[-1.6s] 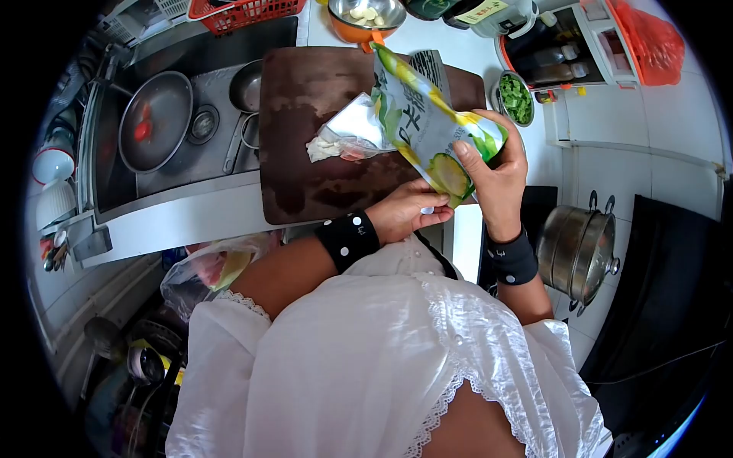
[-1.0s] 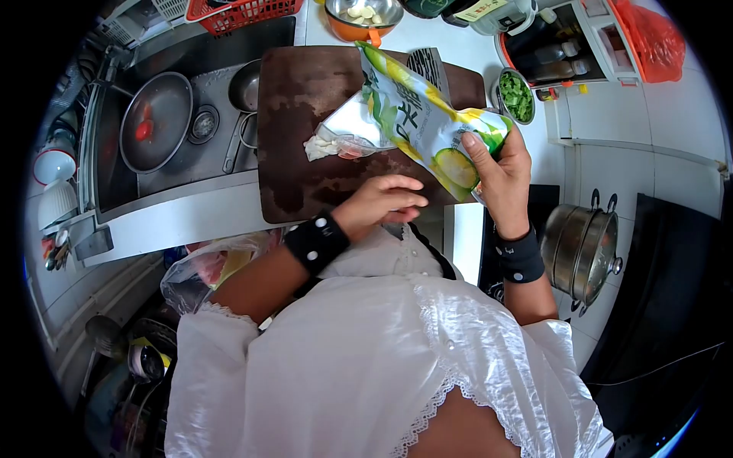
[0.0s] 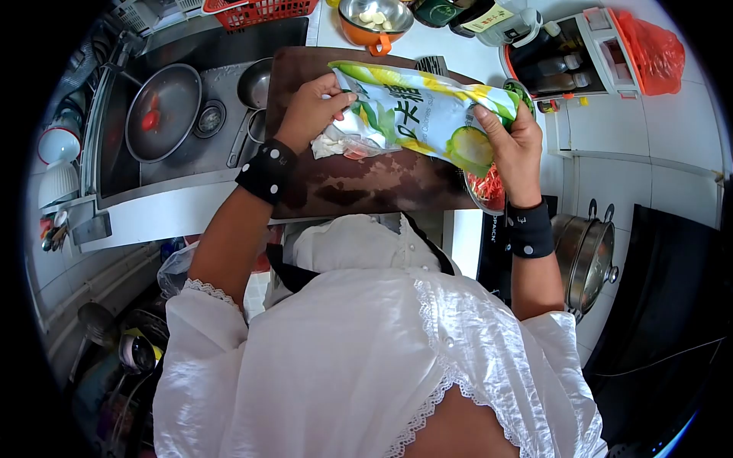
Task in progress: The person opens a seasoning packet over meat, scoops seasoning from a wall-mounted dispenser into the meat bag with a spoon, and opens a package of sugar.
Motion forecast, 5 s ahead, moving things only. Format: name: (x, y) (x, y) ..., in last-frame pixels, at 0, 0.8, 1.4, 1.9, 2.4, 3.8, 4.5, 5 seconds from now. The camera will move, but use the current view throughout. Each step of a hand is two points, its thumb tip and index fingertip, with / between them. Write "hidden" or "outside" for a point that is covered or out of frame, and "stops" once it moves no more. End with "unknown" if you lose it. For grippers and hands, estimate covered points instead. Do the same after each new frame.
green, yellow and white sugar pouch: (421, 111) (413, 111) (416, 113) (418, 112) (419, 113) (434, 126) (441, 136) (433, 123)
left hand: (357, 95)/(353, 96) (340, 94)/(344, 86) (340, 99)/(344, 89) (329, 76)/(333, 72) (329, 79)/(335, 74) (351, 106)/(362, 75) (387, 116)/(402, 100) (373, 104)/(389, 87)
right hand: (477, 109)/(479, 96) (456, 115)/(462, 108) (463, 113)/(464, 105) (465, 111)/(465, 98) (474, 110)/(474, 104) (478, 126)/(480, 119) (481, 134)/(481, 128) (474, 117)/(474, 109)

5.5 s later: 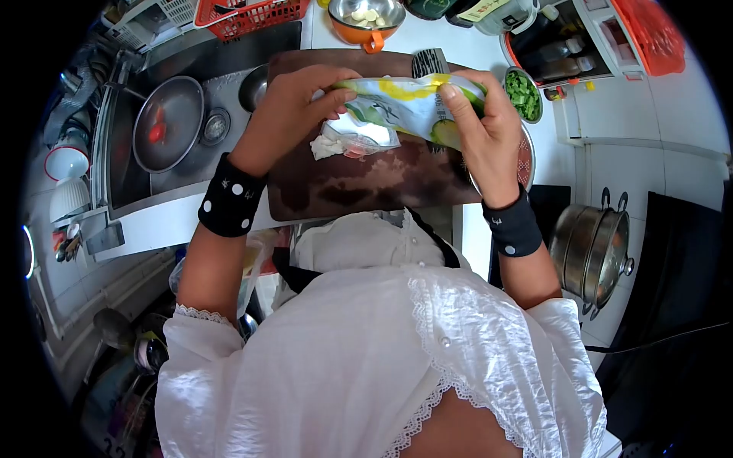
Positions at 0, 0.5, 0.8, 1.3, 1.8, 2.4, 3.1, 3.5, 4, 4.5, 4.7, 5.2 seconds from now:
green, yellow and white sugar pouch: (403, 108) (402, 105) (404, 104) (404, 89) (400, 89) (408, 80) (426, 91) (412, 91) (392, 86) (382, 90) stops
left hand: (341, 96)/(354, 81) (344, 88)/(347, 84) (339, 91)/(343, 89) (332, 81)/(337, 74) (324, 82)/(331, 77) (336, 66)/(342, 62) (357, 69)/(363, 68) (340, 76)/(348, 76) (315, 79)/(324, 73) (305, 86)/(313, 78) stops
right hand: (446, 90)/(451, 80) (445, 85)/(447, 78) (448, 123)/(467, 80) (459, 128)/(467, 107) (456, 121)/(461, 107) (465, 113)/(469, 99) (478, 126)/(482, 114) (469, 127)/(475, 111) (450, 120)/(459, 102) (444, 121)/(450, 107) stops

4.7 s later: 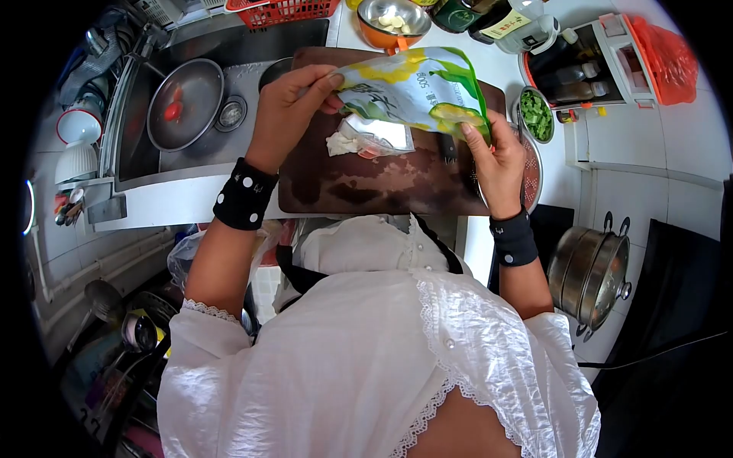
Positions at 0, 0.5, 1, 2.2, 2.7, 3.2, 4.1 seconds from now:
green, yellow and white sugar pouch: (409, 92) (410, 93) (423, 94) (448, 98) (443, 96) (445, 99) (454, 116)
left hand: (335, 79)/(343, 73) (337, 81)/(345, 75) (349, 79)/(356, 72) (386, 72)/(390, 68) (377, 70)/(384, 64) (381, 72)/(387, 63) (387, 76)/(399, 58)
right hand: (463, 127)/(470, 113) (462, 127)/(470, 111) (471, 133)/(481, 112) (487, 130)/(498, 110) (486, 122)/(492, 107) (486, 123)/(490, 113) (488, 149)/(499, 130)

